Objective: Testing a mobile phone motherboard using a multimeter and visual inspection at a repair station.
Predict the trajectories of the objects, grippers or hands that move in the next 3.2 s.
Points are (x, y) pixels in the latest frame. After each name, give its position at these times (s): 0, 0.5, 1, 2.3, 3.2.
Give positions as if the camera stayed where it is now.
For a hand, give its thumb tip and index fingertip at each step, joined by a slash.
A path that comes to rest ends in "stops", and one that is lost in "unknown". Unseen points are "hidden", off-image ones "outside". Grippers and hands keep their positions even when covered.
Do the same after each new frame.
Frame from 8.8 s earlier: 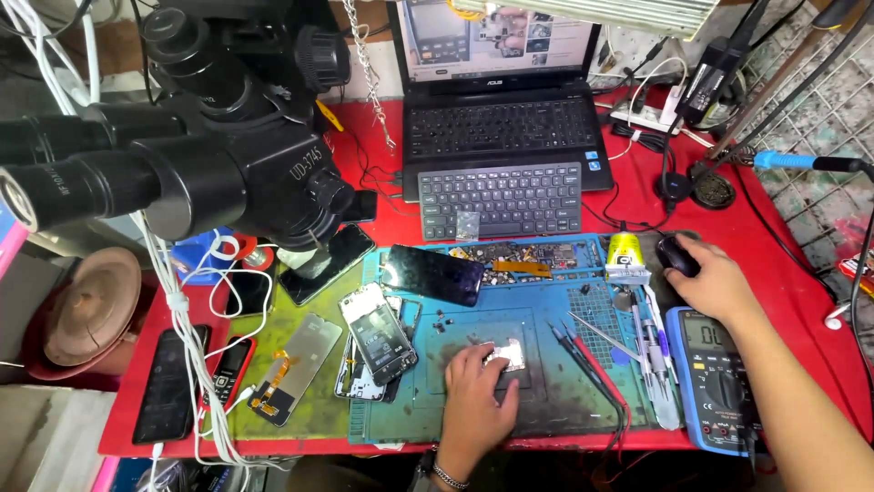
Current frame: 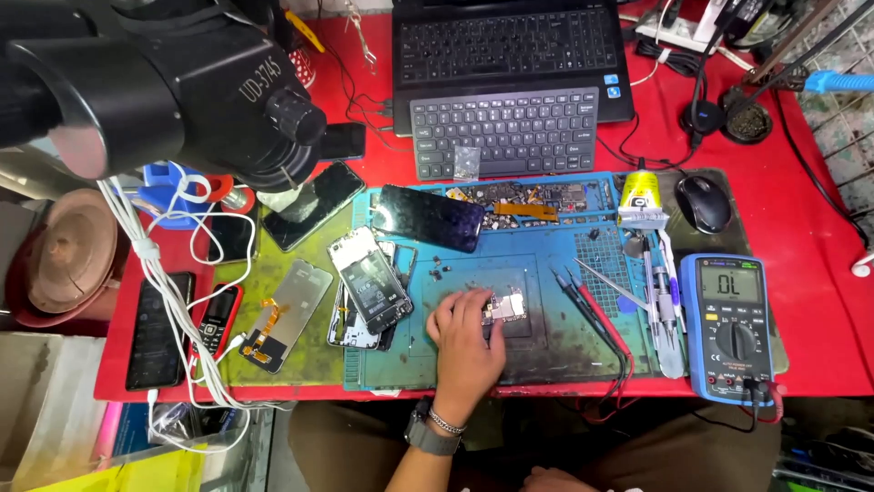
small phone motherboard: (504, 306) (508, 311) (510, 314) (515, 329) (514, 327)
left hand: (497, 325)/(493, 295) (497, 330)/(497, 299) (492, 333)/(499, 300) (510, 344)/(504, 320) (510, 340)/(513, 312)

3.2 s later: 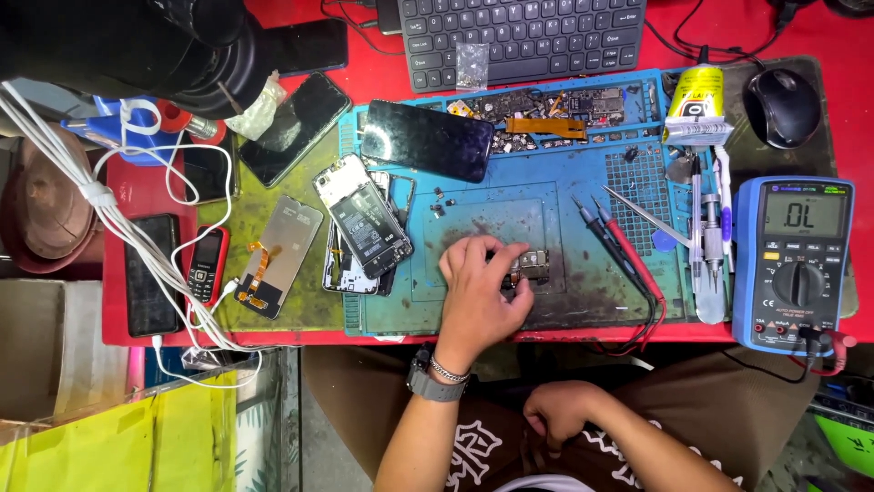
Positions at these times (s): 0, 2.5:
small phone motherboard: (527, 267) (522, 249)
left hand: (522, 281)/(526, 250) (500, 264)/(507, 244)

